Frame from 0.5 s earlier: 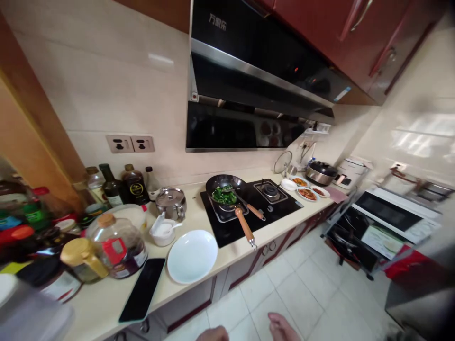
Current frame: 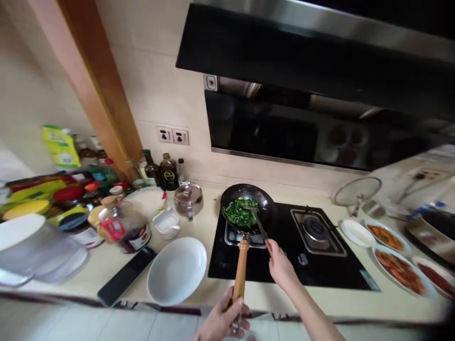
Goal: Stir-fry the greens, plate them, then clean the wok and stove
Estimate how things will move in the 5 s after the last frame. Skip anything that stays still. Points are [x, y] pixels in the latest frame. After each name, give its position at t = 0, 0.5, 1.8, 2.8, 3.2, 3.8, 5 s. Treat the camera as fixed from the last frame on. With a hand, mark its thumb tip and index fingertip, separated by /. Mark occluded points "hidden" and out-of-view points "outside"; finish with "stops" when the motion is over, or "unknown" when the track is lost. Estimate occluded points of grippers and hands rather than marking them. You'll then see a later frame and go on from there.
metal spatula with wooden handle: [261, 227] [263, 217] [278, 219] [283, 201] [275, 200] [280, 221] [279, 211]
stir-fried greens: [240, 214] [242, 207] [246, 215] [247, 215] [244, 213] [250, 214] [245, 211]
left hand: [240, 298]/[242, 294] [255, 289]/[252, 289] [214, 297]/[217, 303] unknown
right hand: [277, 262]/[270, 244] [286, 243]/[275, 230] [298, 235]/[291, 228] [291, 191]/[290, 193] [287, 209]/[284, 209] [301, 233]/[295, 240] [285, 201]/[288, 209]

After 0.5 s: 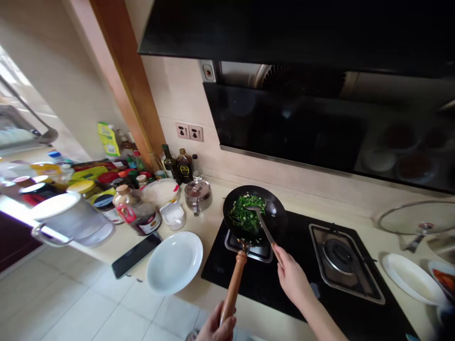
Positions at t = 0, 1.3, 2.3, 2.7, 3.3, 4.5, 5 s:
metal spatula with wooden handle: [265, 230] [277, 240] [291, 216] [281, 213] [272, 246] [281, 229] [269, 234]
stir-fried greens: [247, 212] [245, 224] [249, 223] [246, 219] [246, 225] [246, 219] [245, 212]
left hand: [234, 316]/[236, 310] [190, 306]/[197, 311] unknown
right hand: [286, 269]/[276, 249] [297, 270]/[292, 255] [303, 207]/[303, 209] [294, 229]/[290, 227] [296, 273]/[286, 280] [288, 220]/[293, 229] [282, 241]/[281, 242]

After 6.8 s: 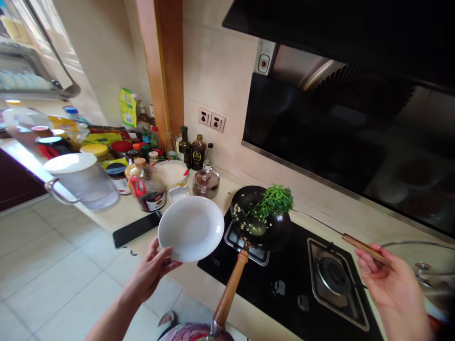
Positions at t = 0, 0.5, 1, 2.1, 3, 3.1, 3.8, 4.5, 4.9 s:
metal spatula with wooden handle: hidden hidden [343, 229] [305, 254] [319, 252] [305, 254] [339, 274] [303, 221] [282, 217]
white round plate: [191, 228] [212, 203] [263, 215] [256, 216] [254, 219] [255, 220] [248, 223] [210, 236] [195, 242]
stir-fried greens: hidden hidden [272, 201] [253, 215] [252, 218] [252, 219] [245, 224] [210, 234] [195, 241]
left hand: [177, 247]/[169, 231] [209, 210]/[199, 202] [261, 218]/[251, 215] [254, 224]/[244, 219] [255, 230]/[246, 222] [255, 230]/[247, 223] [245, 232]/[237, 225] [200, 255]/[194, 242] [184, 265]/[178, 249]

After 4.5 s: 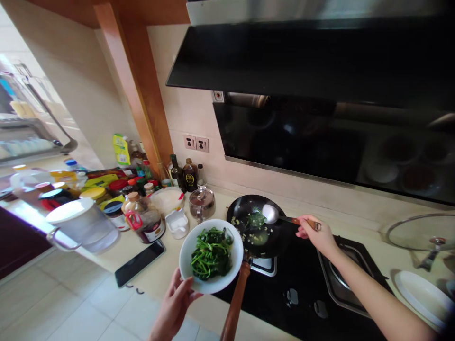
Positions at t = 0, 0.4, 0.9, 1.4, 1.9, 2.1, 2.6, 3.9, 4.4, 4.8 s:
black wok with wooden handle: [258, 225] [258, 225] [258, 225] [258, 225] [259, 225] [260, 224] [212, 259] [256, 227] [249, 231] [182, 253]
metal spatula with wooden handle: [290, 220] [268, 220] [267, 226] [265, 231] [290, 242] [298, 234] [247, 265] [276, 239] [285, 245] [243, 254]
white round plate: [211, 256] [197, 265] [181, 276] stops
stir-fried greens: [211, 254] [198, 263] [183, 275] stops
left hand: [195, 276]/[190, 263] [181, 288]/[175, 275] [168, 300]/[161, 294] [167, 301]/[158, 307] [256, 275]/[254, 287] [262, 288]/[252, 289] outside [253, 285]/[258, 293] [250, 323]/[243, 320] outside
right hand: [298, 218]/[298, 221] [278, 238]/[271, 235] unknown

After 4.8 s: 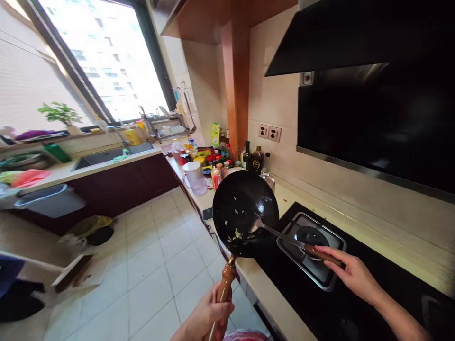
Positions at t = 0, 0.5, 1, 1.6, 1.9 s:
black wok with wooden handle: [245, 214] [206, 212] [211, 212] stops
metal spatula with wooden handle: [296, 242] [257, 235] [268, 239] [273, 248] [266, 243]
left hand: [234, 306]/[226, 300] [208, 295]/[201, 295] [218, 288]/[211, 287] stops
right hand: [324, 259]/[314, 247] [277, 248]/[269, 239] [289, 254]/[282, 245] [300, 271]/[292, 260] [287, 261]/[282, 252]

